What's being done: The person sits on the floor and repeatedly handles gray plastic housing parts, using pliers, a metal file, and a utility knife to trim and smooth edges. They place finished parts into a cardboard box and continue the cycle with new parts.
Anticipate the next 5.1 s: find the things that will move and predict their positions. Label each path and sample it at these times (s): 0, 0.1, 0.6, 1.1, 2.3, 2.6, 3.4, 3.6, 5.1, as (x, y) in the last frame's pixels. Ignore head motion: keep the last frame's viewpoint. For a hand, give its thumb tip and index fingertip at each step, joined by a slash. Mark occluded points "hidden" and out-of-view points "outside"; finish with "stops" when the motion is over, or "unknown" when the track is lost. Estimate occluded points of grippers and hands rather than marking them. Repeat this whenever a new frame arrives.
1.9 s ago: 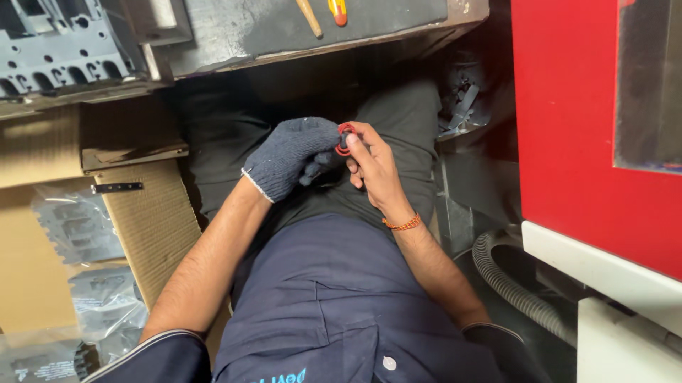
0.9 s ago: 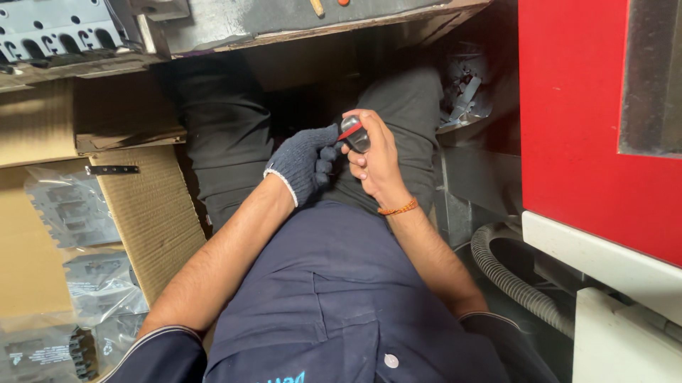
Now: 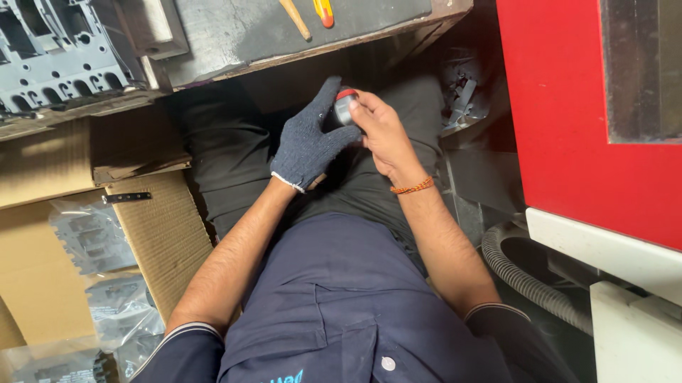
gray plastic housing: hidden hidden hidden hidden hidden hidden outside outside (259, 153)
left hand: (357, 134)/(332, 77) (356, 130)/(329, 78) (337, 108)/(315, 107) (316, 123)/(291, 91) (285, 53)/(296, 49) outside unknown
right hand: (353, 103)/(341, 97) (347, 102)/(341, 91) (357, 55)/(356, 52) (351, 39)/(351, 35) (275, 126)/(264, 123) (301, 109)/(283, 102) unknown

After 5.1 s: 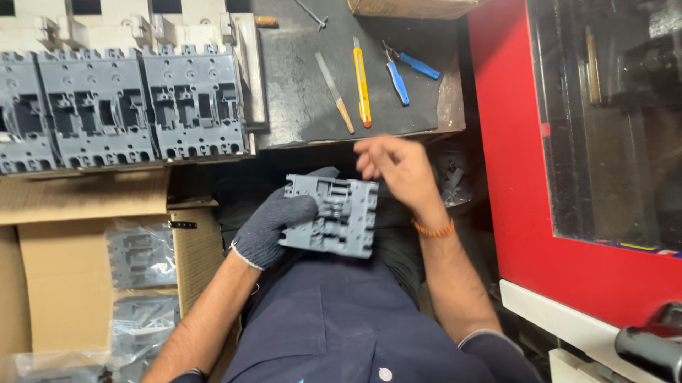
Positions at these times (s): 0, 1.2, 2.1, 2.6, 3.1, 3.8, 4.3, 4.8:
gray plastic housing: (331, 216) (326, 105) (361, 78) (353, 69) (347, 67) (348, 74) (351, 77) (347, 71)
blue-handled cutting pliers: (403, 70) (424, 93) (364, 150) (379, 151) (352, 196) (366, 165) (347, 149) (381, 160)
left hand: (310, 205)/(328, 184) (339, 98)/(320, 78) (383, 93)/(354, 80) (366, 71)/(349, 38) (358, 65)/(339, 60) (376, 87)/(343, 66) (376, 94)/(340, 74) (370, 89)/(348, 63)
right hand: (368, 146)/(360, 146) (408, 97)/(412, 87) (365, 165)/(375, 124) (364, 169)/(380, 135) (341, 209)/(353, 185) (348, 181)/(371, 144) (339, 157)/(354, 115) (378, 170)/(378, 152)

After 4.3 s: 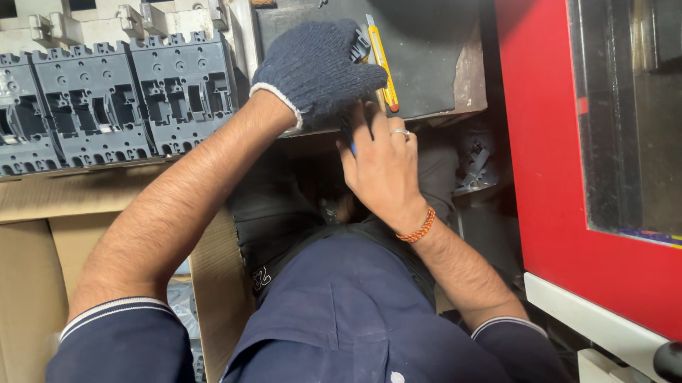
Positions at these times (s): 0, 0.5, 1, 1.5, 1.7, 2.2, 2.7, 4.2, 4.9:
gray plastic housing: (354, 59) (348, 52) (334, 70) (305, 191) (289, 197) (299, 199) (350, 97) (383, 54) (367, 56)
blue-handled cutting pliers: (350, 138) (389, 148) (431, 162) (423, 99) (410, 53) (420, 48) stops
metal file with wooden handle: (380, 99) (380, 99) (380, 99) (380, 99) (380, 99) (366, 54) (373, 154) hidden (352, 169)
left hand: (381, 76)/(344, 55) (373, 71)/(350, 44) (368, 94)/(333, 44) (290, 172)/(297, 162) (270, 176)/(278, 180) (275, 183)/(288, 178) (372, 119)/(340, 92) (399, 72)/(366, 63) (397, 72)/(358, 58)
right hand: (343, 146)/(357, 101) (388, 157)/(389, 138) (430, 152)/(432, 145) (407, 106)/(431, 68) (391, 63)/(403, 35) (376, 76)/(382, 82) (377, 163)/(373, 179) (354, 118)/(358, 144) (359, 174)/(365, 196)

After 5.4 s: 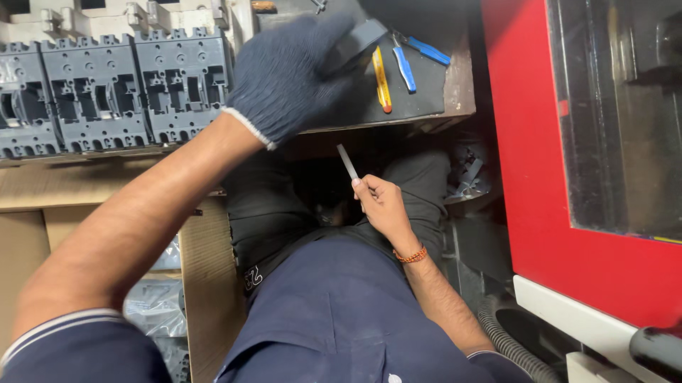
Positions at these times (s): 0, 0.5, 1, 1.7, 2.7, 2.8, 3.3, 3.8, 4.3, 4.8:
gray plastic housing: (354, 51) (355, 52) (360, 65) (361, 61) (340, 97) (335, 129) (299, 202) (301, 207) (294, 202) (294, 197)
metal file with wooden handle: (352, 171) (348, 170) (358, 138) (358, 126) (372, 170) (377, 170) (360, 71) (357, 119) stops
yellow utility knife: (380, 74) (380, 74) (380, 74) (380, 74) (380, 74) (380, 74) (380, 74) (366, 42) (361, 187) (350, 220)
left hand: (362, 72)/(344, 40) (362, 58)/(366, 34) (378, 79)/(351, 62) (377, 79)/(347, 74) (356, 104)/(336, 92) (343, 145)/(332, 116) (280, 192)/(288, 186) (281, 197)/(291, 189) (271, 195)/(286, 181) (275, 198)/(279, 187)
right hand: (355, 180)/(360, 200) (352, 179)/(355, 196) (361, 150)/(362, 169) (358, 126)/(359, 152) (375, 178)/(369, 189) (377, 177)/(370, 185) (359, 95)/(367, 92) (364, 49)/(379, 52) (367, 174)/(361, 166) (344, 214)/(343, 208)

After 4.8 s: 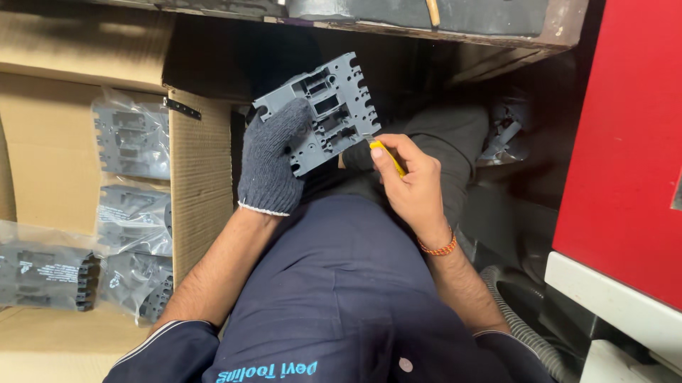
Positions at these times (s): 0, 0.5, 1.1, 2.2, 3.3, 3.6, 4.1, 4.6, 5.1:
gray plastic housing: (320, 114) (315, 111) (315, 114) (324, 119) (293, 119) (290, 117) (290, 114) (289, 115) (300, 127)
yellow utility knife: (387, 157) (386, 157) (363, 180) (375, 180) (375, 158) (378, 158) (363, 160) (372, 167) (401, 146)
left hand: (296, 110)/(301, 96) (291, 114)/(292, 98) (307, 116)/(305, 83) (310, 135)/(342, 102) (285, 135)/(308, 84) (276, 129)/(300, 83) (269, 123)/(297, 79) (276, 131)/(307, 82) (254, 101)/(307, 76)
right hand: (376, 149)/(375, 141) (371, 146)/(368, 139) (358, 179)/(361, 173) (356, 170)/(361, 147) (364, 152)/(369, 145) (366, 150)/(374, 142) (357, 157)/(363, 150) (357, 150)/(356, 153) (394, 146)/(391, 127)

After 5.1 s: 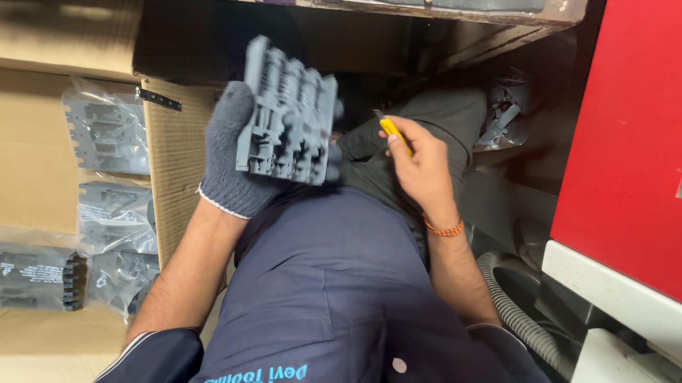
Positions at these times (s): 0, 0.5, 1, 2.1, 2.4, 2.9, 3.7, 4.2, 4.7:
gray plastic housing: (288, 115) (306, 173) (311, 176) (289, 113) (303, 127) (306, 136) (293, 124) (295, 128) (342, 135)
yellow utility knife: (395, 135) (325, 158) (324, 161) (358, 176) (338, 161) (340, 174) (391, 157) outside outside
left hand: (237, 86)/(294, 60) (301, 123)/(318, 137) (308, 127)/(322, 136) (297, 190)/(314, 103) (319, 207)/(315, 120) (323, 213)/(322, 129) (302, 207)/(308, 101) (241, 94)/(307, 70) (278, 93)/(324, 104)
right hand: (388, 135)/(385, 115) (345, 163)/(335, 151) (342, 165)/(335, 159) (361, 180)/(356, 162) (345, 175)/(350, 164) (344, 181)/(348, 175) (390, 160)/(387, 150) outside (345, 163)/(365, 111)

